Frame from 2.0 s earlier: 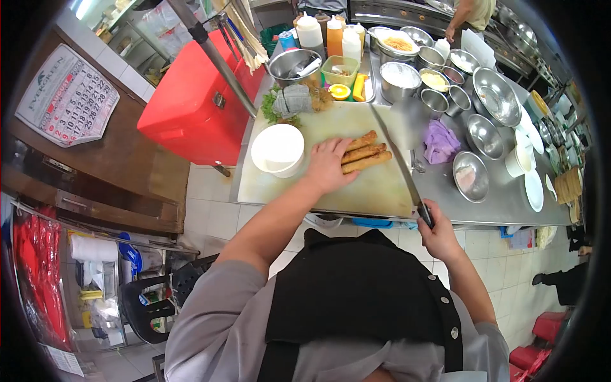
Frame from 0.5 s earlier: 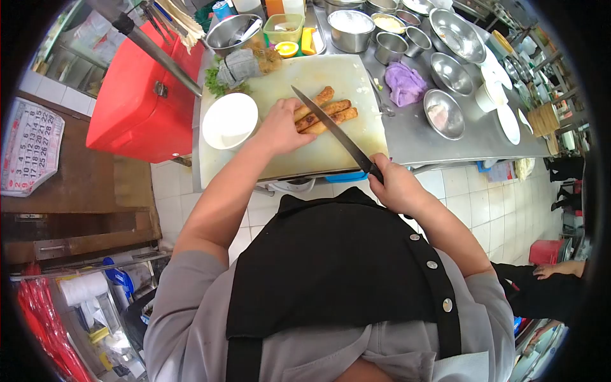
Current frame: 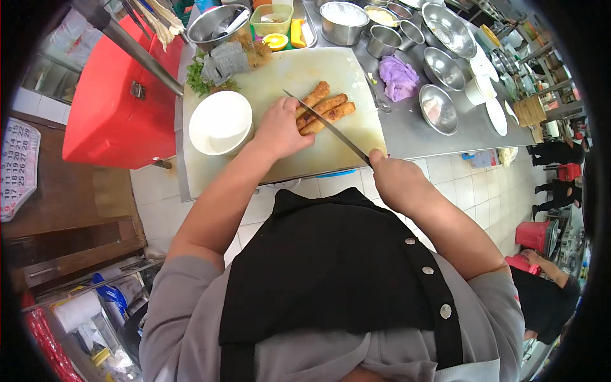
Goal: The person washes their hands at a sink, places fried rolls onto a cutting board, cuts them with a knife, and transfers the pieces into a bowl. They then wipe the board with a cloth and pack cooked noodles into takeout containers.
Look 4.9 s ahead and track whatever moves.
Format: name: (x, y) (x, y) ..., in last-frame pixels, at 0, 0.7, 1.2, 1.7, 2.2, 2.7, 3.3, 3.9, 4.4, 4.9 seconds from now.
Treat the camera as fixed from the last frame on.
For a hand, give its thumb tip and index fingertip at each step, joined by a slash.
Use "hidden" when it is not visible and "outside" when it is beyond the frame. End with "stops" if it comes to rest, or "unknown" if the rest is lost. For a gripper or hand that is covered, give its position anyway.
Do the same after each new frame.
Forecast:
large black-handled knife: (334, 131) (331, 132) (325, 143) (322, 144) (317, 144) (392, 184) (364, 173) (349, 171) (345, 166) (322, 149)
left hand: (309, 135)/(296, 108) (309, 133)/(295, 107) (299, 146)/(281, 115) (294, 146)/(281, 121) (294, 144)/(282, 122) (311, 135)/(295, 101) (308, 126)/(297, 108) (306, 122)/(296, 108) (310, 120)/(299, 104) (257, 92)/(239, 76)
right hand: (381, 174)/(383, 166) (365, 177)/(371, 170) (371, 187)/(378, 178) (376, 184)/(374, 177) (359, 186)/(364, 176) (415, 216)/(415, 213) (388, 202)/(387, 199) (372, 196)/(372, 194) (362, 191)/(364, 190) (349, 182)/(354, 180)

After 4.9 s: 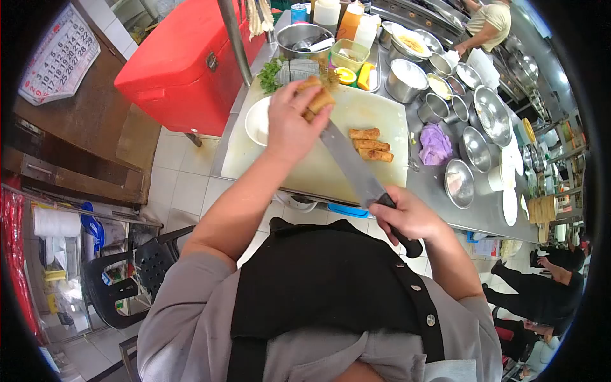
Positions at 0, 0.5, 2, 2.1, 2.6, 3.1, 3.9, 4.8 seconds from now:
large black-handled knife: (359, 176) (417, 182) (380, 174) (376, 169) (373, 175) (404, 204) (371, 181) (348, 153)
bunch of fried spring rolls: (369, 145) (369, 145) (366, 149) (367, 148) (367, 149) (371, 151) (329, 108) (280, 128)
white paper bowl: (262, 121) (262, 121) (262, 121) (262, 121) (262, 121) (262, 121) (262, 121) (282, 129)
left hand: (325, 111)/(317, 91) (334, 132)/(326, 112) (357, 162)/(355, 139) (357, 162)/(356, 140) (356, 161)/(355, 140) (370, 165)/(370, 131) (340, 124)/(332, 97) (254, 127)/(259, 137)
right hand: (371, 209)/(375, 211) (421, 212)/(427, 213) (401, 218)/(407, 215) (394, 212)/(400, 208) (390, 220)/(397, 215) (405, 229)/(404, 227) (385, 219)/(386, 217) (381, 203)/(385, 192)

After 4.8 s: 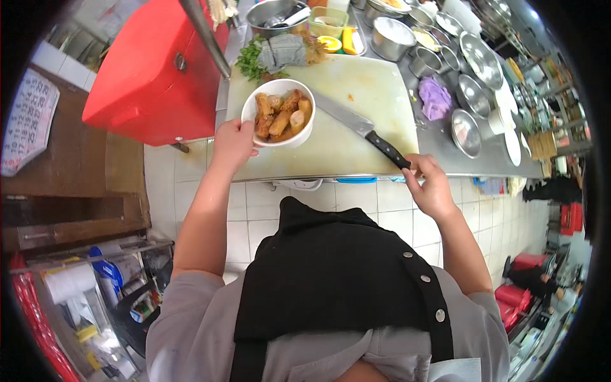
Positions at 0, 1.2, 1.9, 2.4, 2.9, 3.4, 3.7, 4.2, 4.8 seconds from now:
bunch of fried spring rolls: (282, 115) (468, 330) (491, 334) (492, 368) (480, 379) hidden hidden hidden hidden
white paper bowl: (279, 114) (462, 316) (487, 333) (491, 368) (479, 379) hidden hidden hidden hidden
left hand: (251, 120)/(259, 129) (479, 292)/(472, 287) (464, 233)/(459, 228) (463, 247)/(459, 242) (483, 254)/(479, 252) (452, 270)/(442, 270) (393, 292)/(382, 298) (381, 321)/(377, 321) (371, 292)/(364, 294)
right hand: (405, 171)/(407, 159) (462, 340)/(458, 339) (485, 343)/(484, 340) (488, 370)/(487, 368) (479, 375)/(475, 376) (486, 314)/(484, 315) (503, 272)/(501, 273) (493, 220)/(490, 218) (423, 106)/(419, 104)

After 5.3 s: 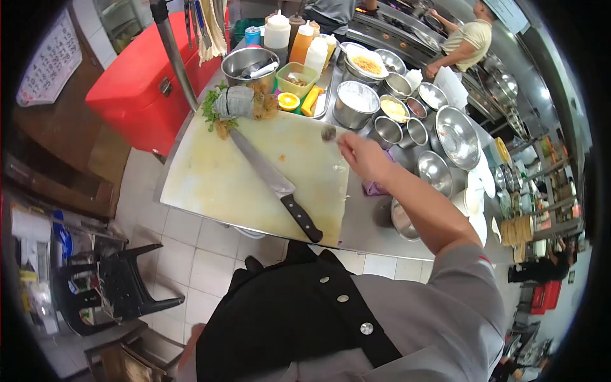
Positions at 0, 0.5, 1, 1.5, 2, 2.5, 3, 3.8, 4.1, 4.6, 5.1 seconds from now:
large black-handled knife: (276, 182) (276, 182) (276, 182) (276, 182) (276, 182) (276, 182) (276, 182) (276, 182) (276, 182) (280, 195) (384, 281)
purple cloth: (376, 181) (376, 181) (379, 170) (358, 157) (360, 210) (335, 145) (362, 222) (345, 201) (353, 211) (328, 153) (341, 158)
metal spoon: (331, 136) (334, 99) (333, 96) (333, 96) (333, 96) (333, 96) hidden hidden hidden hidden hidden
left hand: (209, 328)/(207, 327) (190, 296)/(187, 295) (182, 284)/(180, 282) (193, 270)/(190, 270) (166, 230)/(164, 233) (212, 220)/(216, 197) (214, 219)/(218, 197) (213, 225)/(213, 201) (210, 225)/(208, 203) (211, 192)/(214, 174) (341, 171)/(347, 153)
right hand: (344, 152)/(343, 148) (327, 112)/(332, 104) (382, 170)/(381, 153) (361, 161)/(357, 149) (373, 206)/(360, 187) (341, 153)/(333, 142) (367, 236)/(363, 213) (352, 214)/(354, 194) (355, 206)/(352, 187) (304, 245)/(304, 216) (361, 337)/(382, 313)

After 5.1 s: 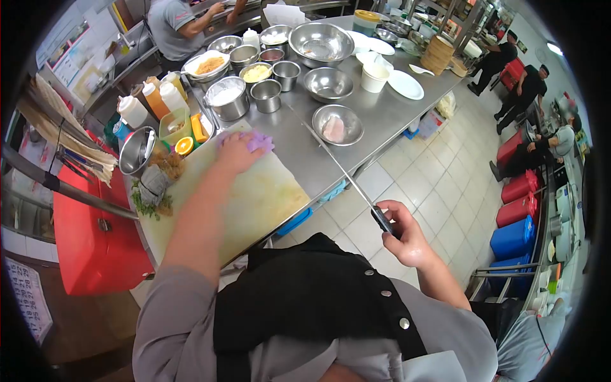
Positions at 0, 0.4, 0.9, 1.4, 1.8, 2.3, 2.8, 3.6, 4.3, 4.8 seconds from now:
large black-handled knife: (355, 185) (342, 191) (199, 192) (259, 215) (240, 179) stops
purple cloth: (250, 143) (229, 206) (221, 203) (147, 227) (222, 157) (280, 136) stops
left hand: (258, 150)/(251, 136) (230, 224)/(226, 215) (205, 201)/(211, 192) (139, 218)/(141, 213) (239, 155)/(241, 148) (302, 125)/(284, 123) (341, 70)/(331, 62) (347, 60)/(330, 66) (337, 17)/(327, 20) (321, 16)/(311, 24)
right hand: (386, 238)/(379, 206) (371, 223)/(359, 197) (245, 225)/(244, 205) (302, 244)/(300, 230) (314, 213)/(313, 207) (428, 185)/(423, 185) (428, 127)/(424, 127) (388, 35)/(384, 37) (364, 34)/(359, 34) (366, 29)/(364, 30)

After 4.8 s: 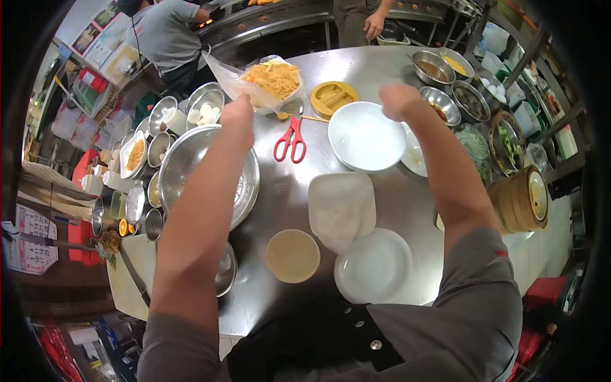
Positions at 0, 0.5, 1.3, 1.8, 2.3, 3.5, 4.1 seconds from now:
takeout container of noodles: (266, 82) (264, 82) (268, 87) (274, 90) (276, 113) (150, 326) (118, 280)
left hand: (249, 93)/(242, 104) (247, 92)/(240, 102) (244, 96)/(242, 96) (243, 102)/(247, 101) (242, 141)/(255, 138) (140, 346)/(144, 333) (115, 295)/(121, 289)
right hand: (390, 105)/(387, 104) (296, 86)/(297, 87) (294, 90)/(293, 89) (303, 97)/(303, 93) (321, 113)/(320, 113) (189, 306)/(191, 300) (139, 275)/(141, 272)

